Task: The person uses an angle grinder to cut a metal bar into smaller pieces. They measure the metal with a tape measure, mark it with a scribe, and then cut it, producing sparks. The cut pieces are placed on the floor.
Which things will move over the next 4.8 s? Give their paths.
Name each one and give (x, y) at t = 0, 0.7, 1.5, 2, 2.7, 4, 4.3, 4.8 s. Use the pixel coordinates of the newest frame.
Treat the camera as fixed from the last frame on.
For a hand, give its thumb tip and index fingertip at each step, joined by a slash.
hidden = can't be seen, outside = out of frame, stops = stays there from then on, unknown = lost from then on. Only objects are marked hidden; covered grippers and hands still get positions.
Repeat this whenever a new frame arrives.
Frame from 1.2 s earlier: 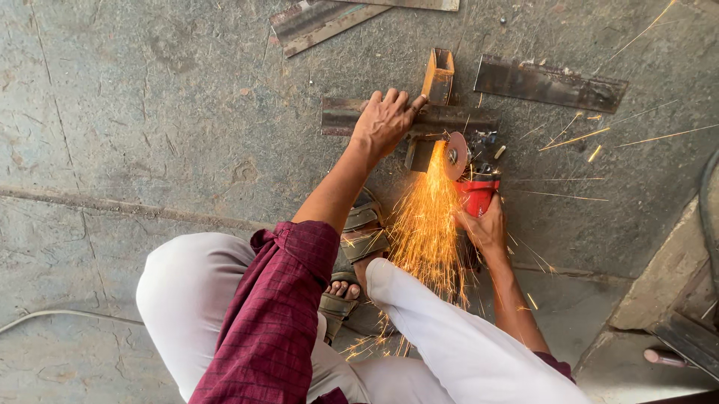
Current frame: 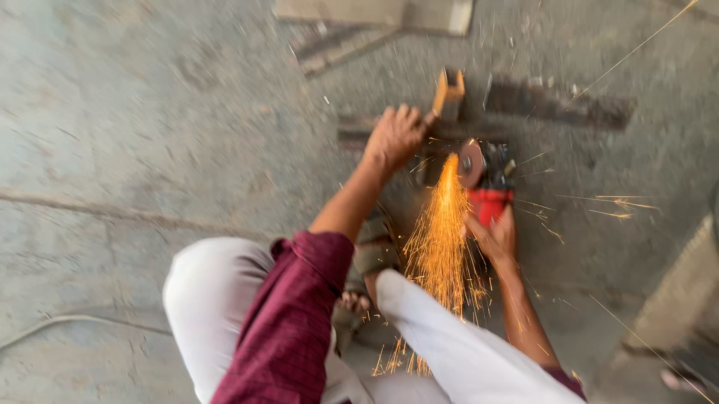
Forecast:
red and black angle grinder: (489, 205) (480, 216) (476, 207) (486, 204) (479, 206) (484, 196) stops
dark steel angle bar: (421, 134) (421, 138) (424, 147) (425, 148) (422, 157) (376, 167) stops
left hand: (408, 134)/(433, 108) (407, 137)/(429, 108) (410, 156)/(420, 127) (411, 152)/(422, 124) (410, 168)/(420, 137) (379, 163)/(362, 170) stops
right hand: (468, 215)/(496, 197) (461, 225)/(485, 215) (457, 218)/(475, 212) (466, 217)/(486, 207) (461, 217)/(476, 210) (468, 203)/(488, 194) (463, 199)/(481, 191) (463, 198)/(484, 189)

